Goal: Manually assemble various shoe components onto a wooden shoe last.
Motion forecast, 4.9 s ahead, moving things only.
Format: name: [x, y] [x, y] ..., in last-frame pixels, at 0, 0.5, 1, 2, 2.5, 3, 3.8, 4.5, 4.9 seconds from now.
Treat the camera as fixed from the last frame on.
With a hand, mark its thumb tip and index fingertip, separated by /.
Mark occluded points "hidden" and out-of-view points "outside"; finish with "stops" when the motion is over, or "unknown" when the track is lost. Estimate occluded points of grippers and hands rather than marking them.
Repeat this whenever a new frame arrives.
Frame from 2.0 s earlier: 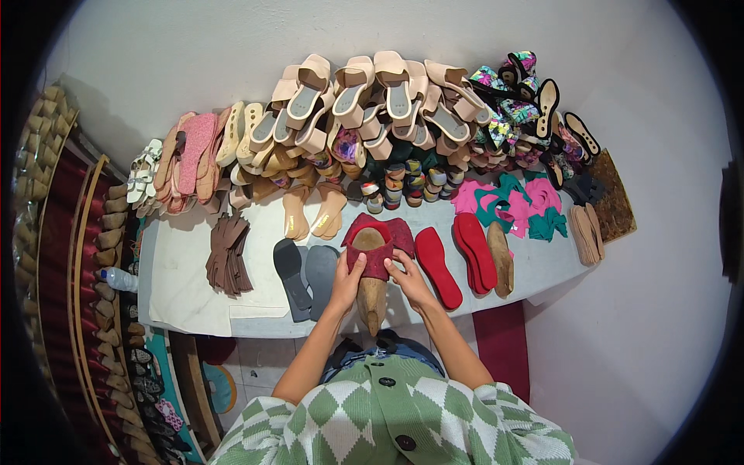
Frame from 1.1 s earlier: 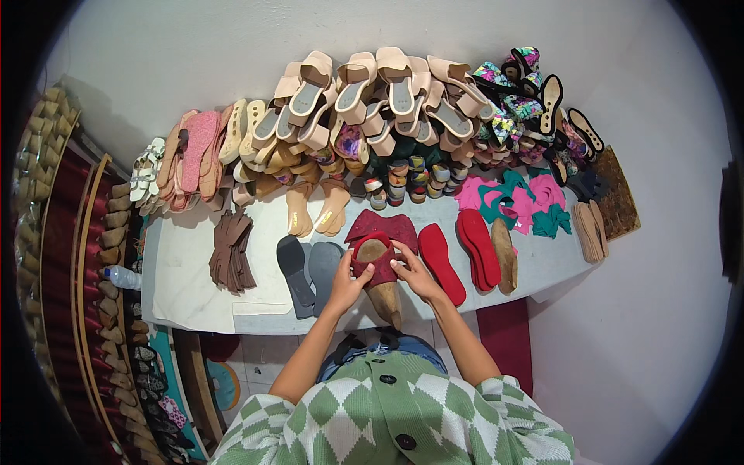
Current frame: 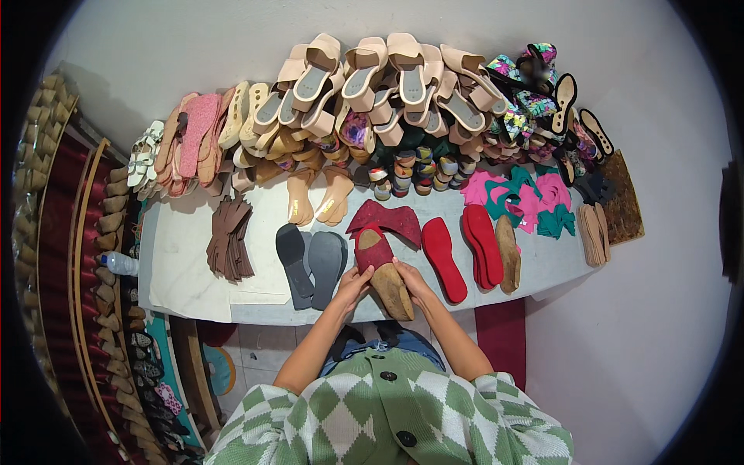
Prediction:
left hand: [371, 266]/[373, 268] [369, 269]/[366, 268] [356, 261]/[359, 261] [367, 253]/[366, 244] [363, 250]/[365, 243] [360, 248]/[361, 236] [374, 243]/[376, 240] [371, 236]/[371, 239] [370, 236]/[369, 236]
right hand: [394, 259]/[384, 266] [392, 265]/[384, 268] [389, 296]/[386, 276] [397, 294]/[399, 273] [394, 270]/[397, 253] [390, 270]/[394, 239] [392, 230]/[392, 241] [395, 229]/[394, 240] [393, 234]/[393, 234]

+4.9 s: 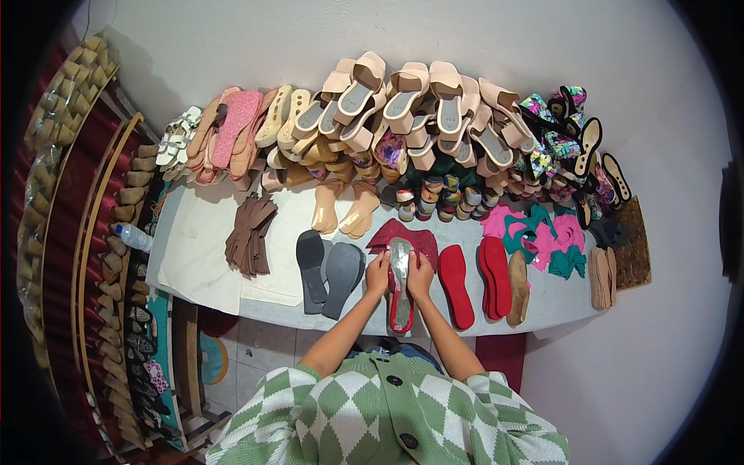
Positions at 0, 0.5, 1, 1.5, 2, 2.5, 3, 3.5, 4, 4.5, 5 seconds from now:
black rubber outsole: [313, 271] [313, 271] [312, 265] [357, 271] [331, 278] [317, 273] stops
black rubber outsole: [343, 278] [343, 278] [343, 278] [343, 278] [343, 278] [343, 278] [347, 278] [344, 283] [382, 278] [390, 278] [402, 284]
left hand: [389, 254]/[388, 254] [344, 269]/[344, 261] [314, 272]/[296, 263] [350, 271]/[347, 264] [323, 279]/[317, 272] [360, 299]/[352, 278] [365, 272]/[366, 250] [358, 262]/[358, 257] [380, 248]/[379, 244] [391, 239]/[391, 238] [410, 248]/[408, 244]
right hand: [412, 255]/[411, 255] [420, 267]/[424, 250] [408, 266]/[412, 249] [409, 265]/[411, 249] [426, 267]/[430, 252] [425, 268]/[428, 252] unknown

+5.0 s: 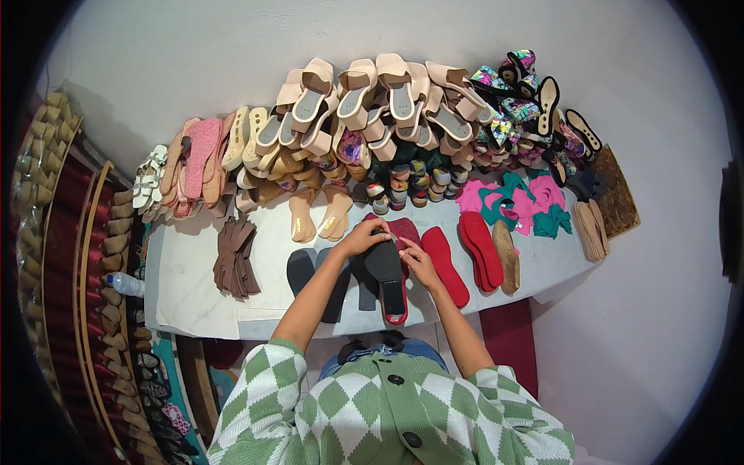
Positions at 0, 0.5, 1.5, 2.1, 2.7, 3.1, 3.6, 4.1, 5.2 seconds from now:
left hand: [390, 238]/[388, 235] [373, 236]/[374, 220] [379, 247]/[376, 238] [378, 249]/[374, 238] [380, 246]/[374, 228] [376, 247]/[377, 231] [376, 238]/[380, 238] [378, 236]/[378, 241] [371, 236]/[378, 241]
right hand: [402, 255]/[399, 259] [407, 260]/[408, 259] [403, 257]/[405, 258] [402, 252]/[405, 244] [404, 244]/[406, 242] [397, 244]/[392, 234] [393, 245]/[389, 236] [394, 232]/[395, 237] [409, 267]/[409, 269]

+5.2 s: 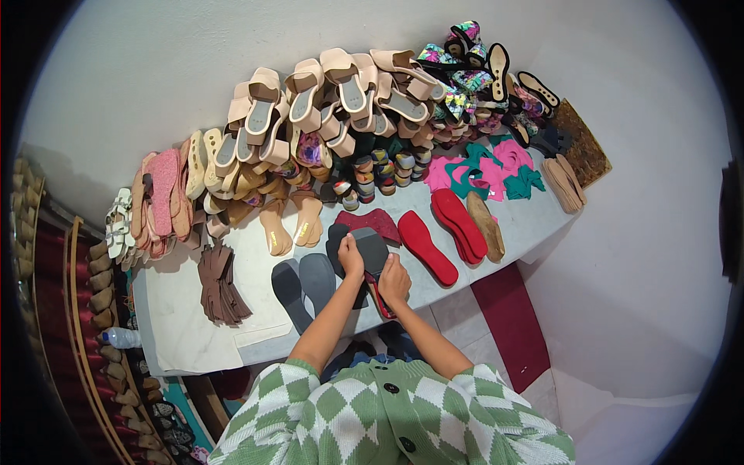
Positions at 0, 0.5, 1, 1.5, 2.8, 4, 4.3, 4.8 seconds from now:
wooden shoe last with maroon upper and red insole: [374, 279] [376, 277] [373, 278] [371, 275] [369, 274] [369, 264] [371, 255] [371, 255]
left hand: [347, 235]/[354, 239] [369, 243]/[361, 241] [363, 242]/[355, 241] [359, 242]/[350, 237] [365, 286]/[361, 251] [372, 281]/[354, 248] [370, 274]/[368, 238] [369, 273]/[367, 237]
right hand: [391, 257]/[391, 259] [392, 259]/[394, 263] [396, 268]/[393, 281] [389, 265]/[391, 279] [388, 250]/[396, 258] [396, 235]/[393, 235] [405, 222]/[400, 221] [368, 217]/[354, 207]

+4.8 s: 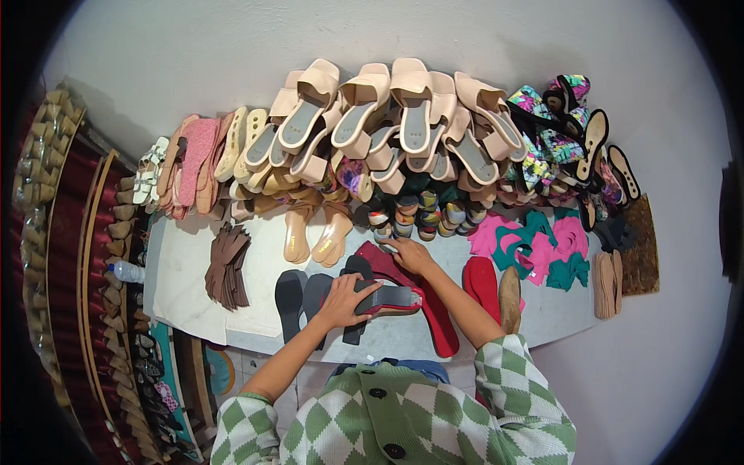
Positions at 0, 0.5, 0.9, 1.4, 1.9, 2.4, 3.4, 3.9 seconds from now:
multicolored block heel with black tip: [382, 234] [380, 235] [379, 234] [402, 243] [438, 304] [428, 301] [444, 309] [428, 305]
right hand: [396, 254]/[385, 239] [387, 249]/[377, 234] [382, 245]/[381, 233] [400, 252]/[408, 232] [450, 292]/[434, 292] [441, 289]/[426, 297] [454, 294]/[441, 297] [419, 307]/[430, 291]

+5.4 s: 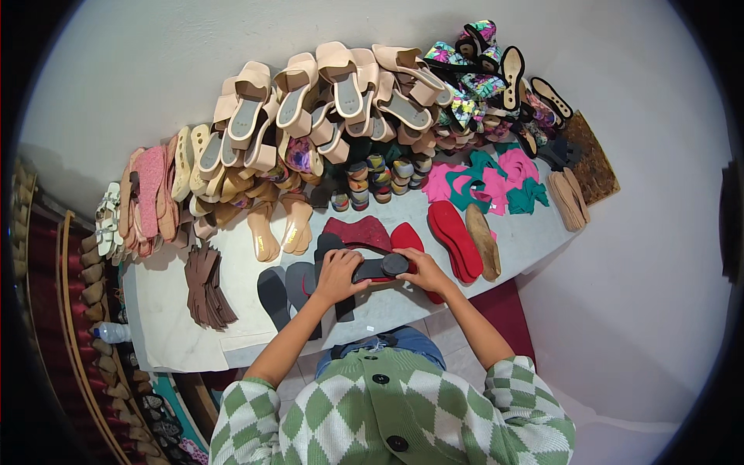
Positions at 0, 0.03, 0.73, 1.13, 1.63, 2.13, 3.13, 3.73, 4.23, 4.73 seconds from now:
wooden shoe last with maroon upper and red insole: [365, 273] [366, 273] [357, 277] [358, 277] [357, 274] [357, 275] [357, 277] [354, 274] [360, 293] [378, 289]
black rubber outsole: [362, 271] [362, 271] [345, 275] [346, 274] [344, 272] [345, 273] [350, 274] [349, 270] hidden hidden
multicolored block heel with black tip: [395, 264] [395, 265] [393, 267] [393, 268] [393, 264] [393, 267] [393, 270] [395, 266] [399, 282] hidden
left hand: [367, 281]/[364, 259] [370, 281]/[366, 259] [390, 270]/[382, 260] [389, 271]/[382, 261] [388, 266]/[379, 258] [389, 269]/[379, 261] [312, 257]/[313, 240] [311, 290]/[318, 275] [318, 282]/[311, 271] [345, 269]/[335, 272]
right hand: [401, 279]/[396, 251] [401, 280]/[396, 251] [399, 270]/[394, 260] [396, 269]/[392, 260] [398, 267]/[395, 254] [398, 270]/[395, 256] [389, 289]/[396, 263] [391, 285]/[399, 259] [398, 296]/[398, 278] [417, 286]/[408, 305]

